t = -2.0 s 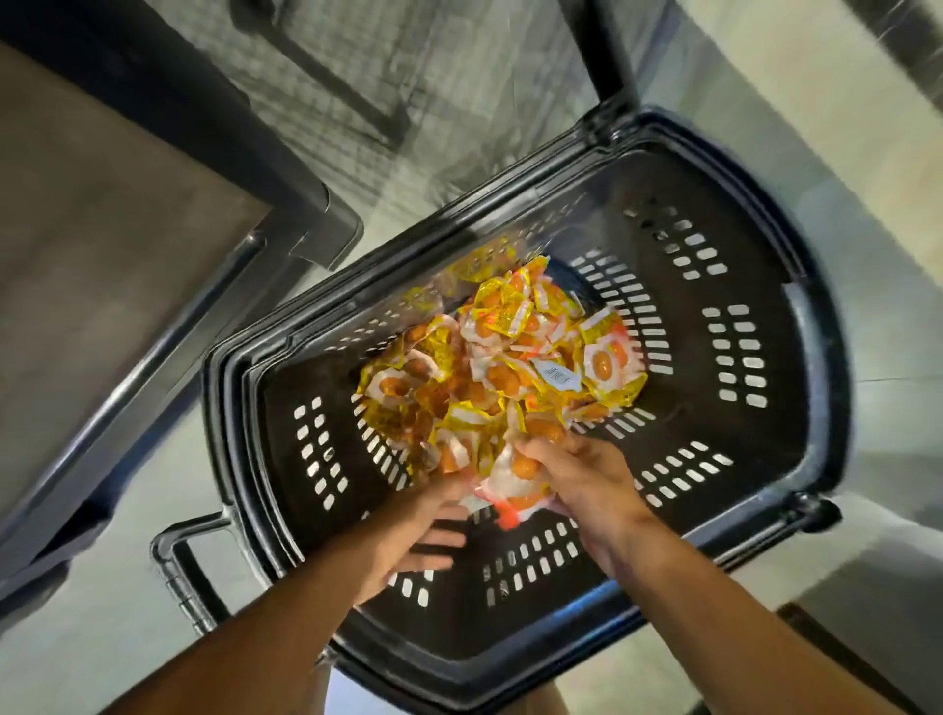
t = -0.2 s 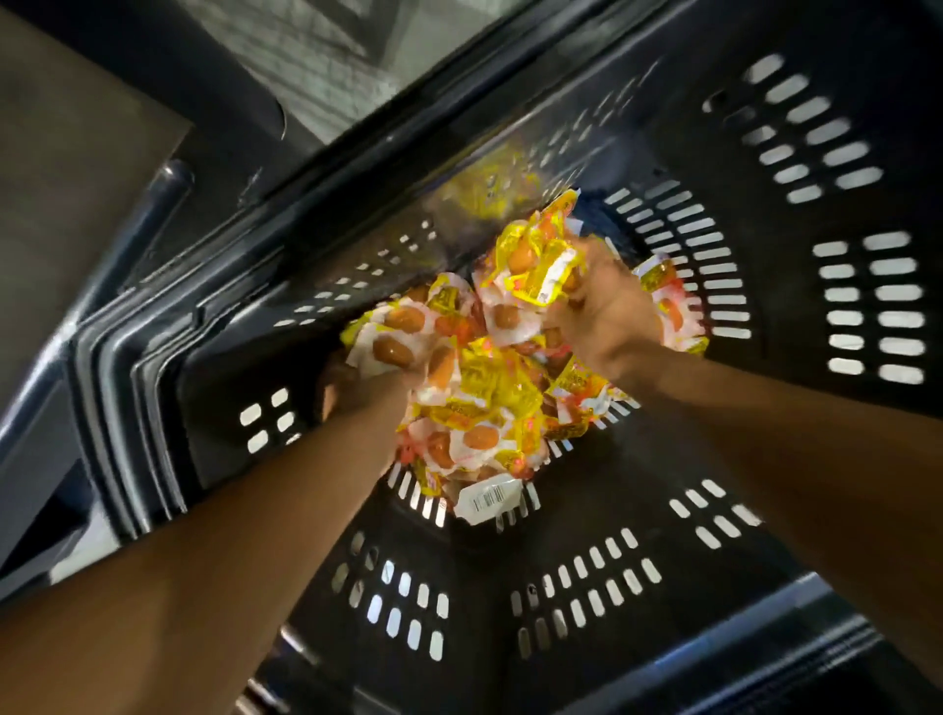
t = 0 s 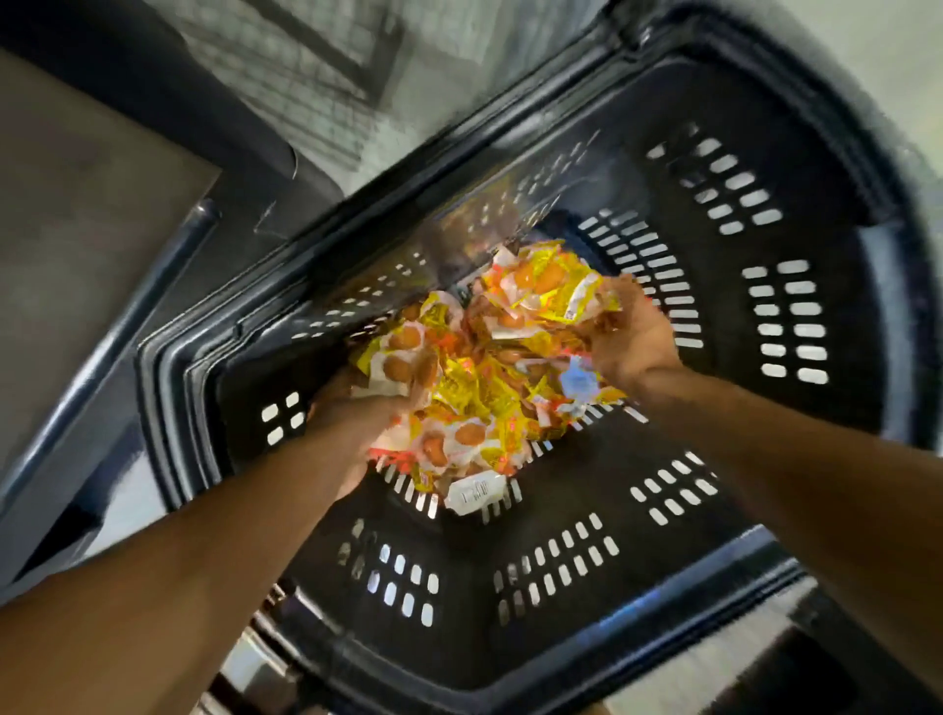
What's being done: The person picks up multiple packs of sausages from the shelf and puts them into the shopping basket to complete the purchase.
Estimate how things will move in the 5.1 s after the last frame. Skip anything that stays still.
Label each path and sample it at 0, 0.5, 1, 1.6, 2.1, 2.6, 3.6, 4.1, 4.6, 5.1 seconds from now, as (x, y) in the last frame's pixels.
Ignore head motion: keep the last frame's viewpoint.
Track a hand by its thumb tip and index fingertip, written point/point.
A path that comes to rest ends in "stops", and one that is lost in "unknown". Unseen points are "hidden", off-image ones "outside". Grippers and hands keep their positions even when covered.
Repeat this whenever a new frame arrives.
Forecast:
net bag of yellow mini sausage packs: (410, 361) (409, 414) (395, 437) (392, 424) (379, 464) hidden hidden hidden hidden hidden
net bag of yellow mini sausage packs: (548, 302) (591, 348) (541, 385) (519, 378) (569, 410) hidden hidden hidden hidden hidden
left hand: (434, 402)/(394, 372) (417, 473)/(377, 413) (409, 485)/(356, 423) (407, 462)/(355, 406) (401, 508)/(362, 444) unknown
right hand: (590, 320)/(595, 298) (644, 427)/(641, 344) (571, 428)/(583, 364) (496, 430)/(565, 334) (595, 445)/(587, 431) unknown

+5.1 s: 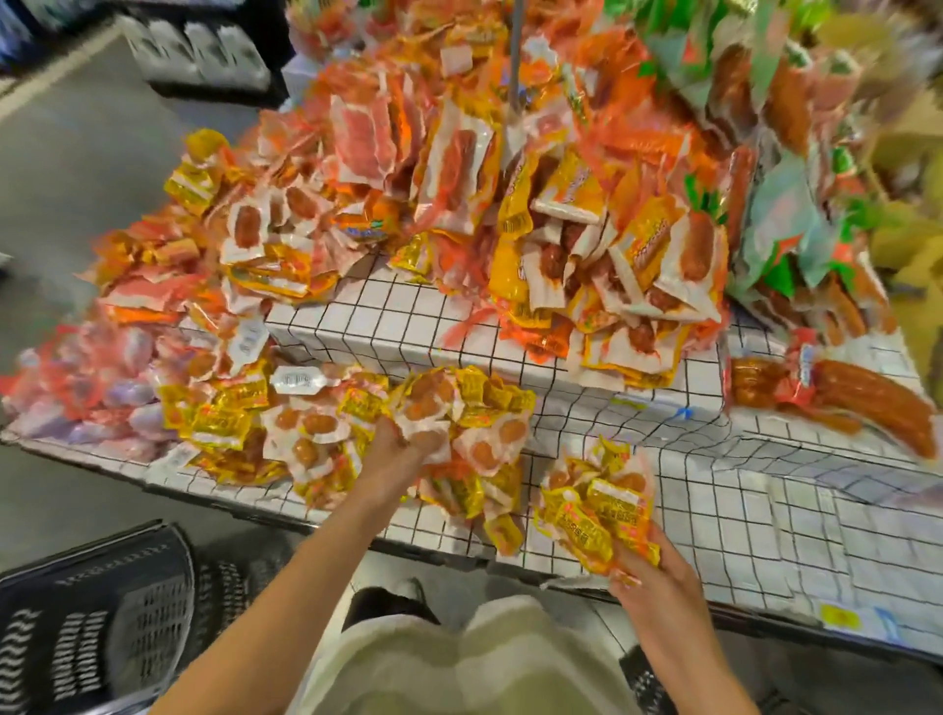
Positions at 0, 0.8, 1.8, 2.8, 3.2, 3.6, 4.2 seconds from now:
net bag of yellow mini sausage packs: (597, 506) (561, 490) (568, 499) (568, 499) hidden hidden hidden
left hand: (446, 429)/(413, 408) (491, 460)/(495, 406) (429, 509)/(454, 466) outside outside outside outside
right hand: (604, 559)/(603, 518) (536, 525)/(592, 479) (541, 618)/(577, 570) outside outside outside outside

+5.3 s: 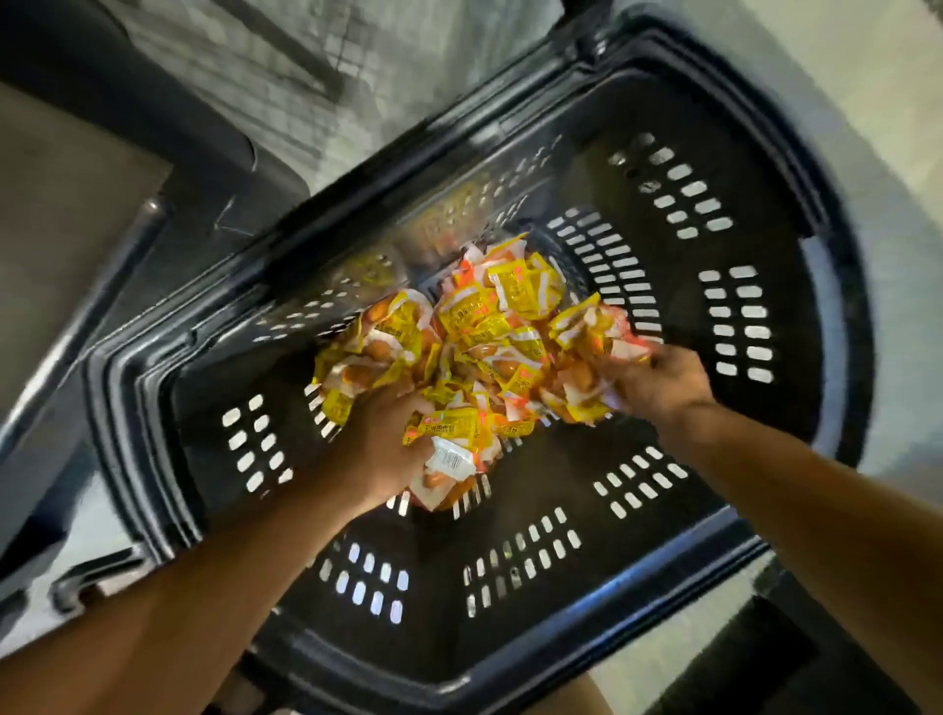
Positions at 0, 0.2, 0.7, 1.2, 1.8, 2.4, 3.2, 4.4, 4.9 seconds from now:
net bag of yellow mini sausage packs: (592, 358) (580, 381) (429, 463) (396, 432) (393, 433) (329, 496) hidden hidden hidden
net bag of yellow mini sausage packs: (498, 369) (498, 369) (498, 369) (504, 364) (512, 379) (652, 472) hidden hidden hidden
left hand: (429, 437)/(433, 406) (465, 417)/(460, 411) (424, 410)/(438, 392) (418, 417)/(365, 364) (399, 434)/(346, 368) (323, 535)/(228, 418) unknown
right hand: (584, 358)/(596, 362) (584, 392)/(582, 386) (456, 507)/(460, 470) (483, 386)/(541, 349) (530, 397)/(553, 375) (630, 493)/(640, 430) unknown

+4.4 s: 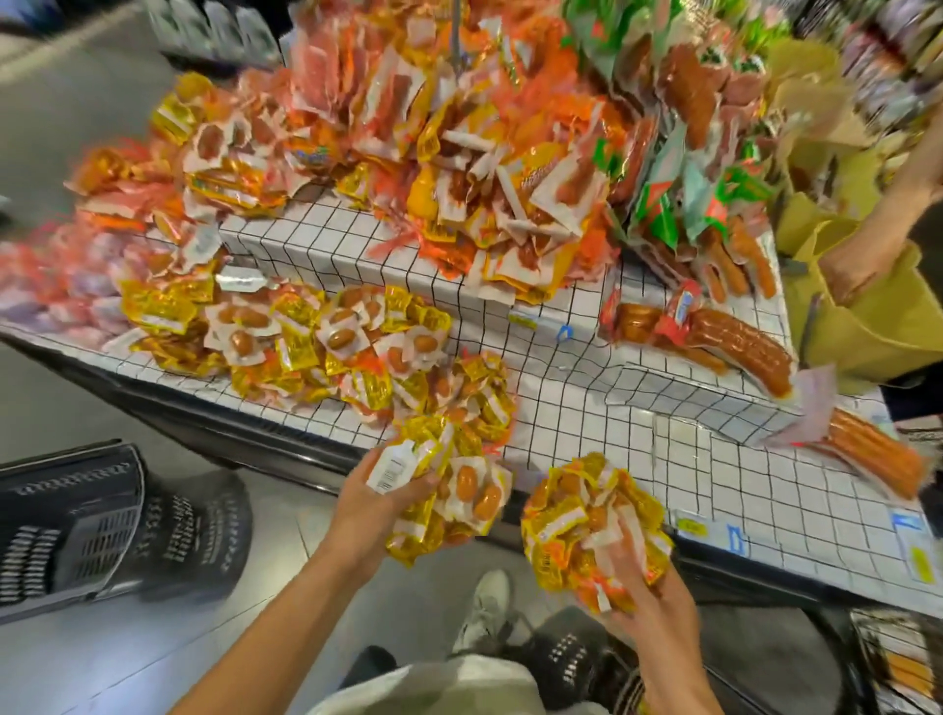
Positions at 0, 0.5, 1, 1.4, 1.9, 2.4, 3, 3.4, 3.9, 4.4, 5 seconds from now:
net bag of yellow mini sausage packs: (442, 484) (487, 399) (486, 401) (478, 393) (452, 386) (453, 397) (456, 410) (456, 410) hidden hidden hidden
net bag of yellow mini sausage packs: (595, 531) (597, 459) (598, 449) (564, 398) (501, 365) (495, 369) (491, 376) (491, 376) (491, 376) hidden hidden
left hand: (443, 480)/(422, 442) (486, 359)/(448, 332) (470, 396)/(495, 366) (470, 381)/(480, 350) (485, 383)/(487, 340) (489, 398)/(488, 345) (430, 433)/(447, 397) (385, 574)/(413, 531) outside outside outside
right hand: (612, 541)/(619, 523) (610, 454)/(617, 455) (614, 442)/(621, 445) (584, 388)/(591, 381) (508, 355)/(532, 338) (507, 367)/(523, 342) (505, 469)/(537, 442) (463, 634)/(491, 594) outside outside outside

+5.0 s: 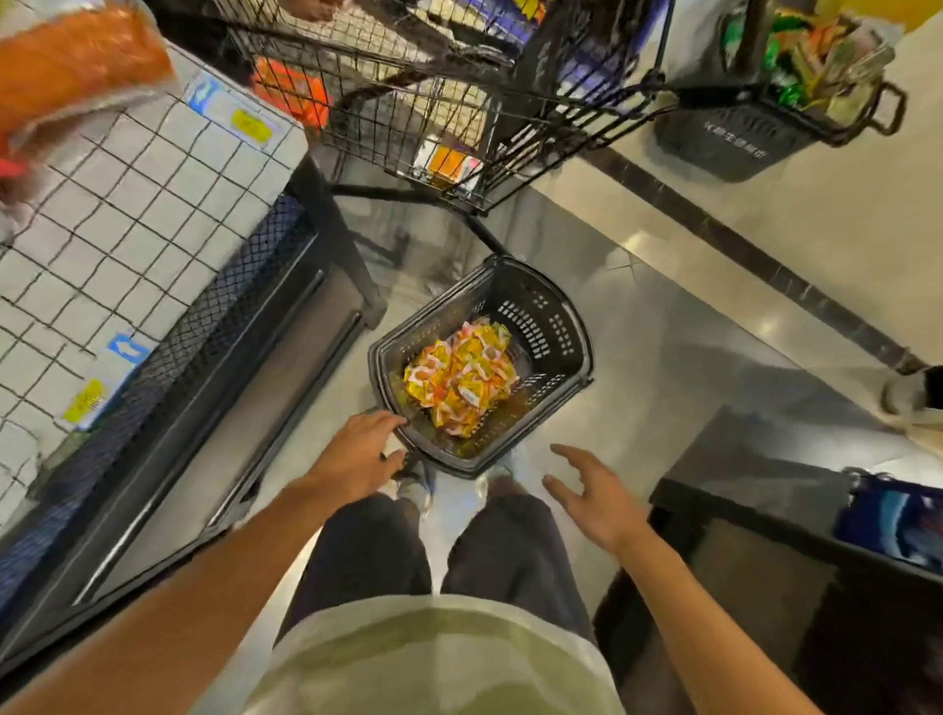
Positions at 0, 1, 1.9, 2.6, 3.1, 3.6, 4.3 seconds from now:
net bag of yellow mini sausage packs: (432, 372) (433, 367) (437, 375) (431, 380) (435, 373) (423, 376) (301, 463)
net bag of yellow mini sausage packs: (482, 346) (482, 346) (482, 342) (476, 351) (496, 356) (518, 342) (490, 442)
left hand: (401, 449)/(403, 416) (444, 381)/(419, 371) (446, 381)/(440, 355) (439, 390)/(426, 372) (445, 375)/(435, 364) (435, 384)/(421, 362) (305, 484)/(301, 427)
right hand: (544, 474)/(550, 446) (499, 392)/(495, 383) (494, 354)/(499, 345) (480, 355)/(490, 351) (500, 363)/(508, 354) (525, 350)/(535, 343) (505, 436)/(505, 415)

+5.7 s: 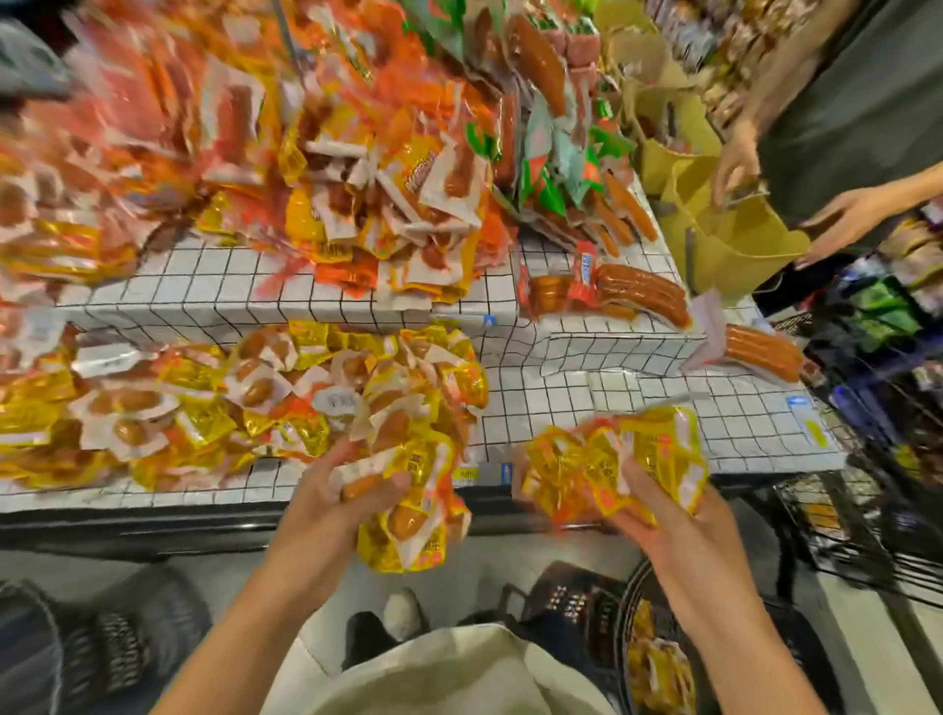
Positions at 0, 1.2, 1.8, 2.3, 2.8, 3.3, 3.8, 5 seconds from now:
net bag of yellow mini sausage packs: (405, 472) (491, 388) (553, 423) (529, 402) (537, 401) (540, 410) (540, 410) hidden
net bag of yellow mini sausage packs: (611, 466) (594, 362) hidden hidden hidden hidden hidden hidden
left hand: (406, 483)/(398, 427) (532, 390)/(488, 334) (558, 406)/(538, 395) (557, 462)/(547, 411) (538, 479)/(541, 417) (439, 643)/(453, 590) outside/(519, 710) outside/(718, 705)
right hand: (627, 465)/(622, 442) (592, 398)/(609, 392) (597, 362)/(580, 366) (568, 407)/(572, 367) (585, 429)/(584, 396) (554, 681)/(563, 634) outside outside

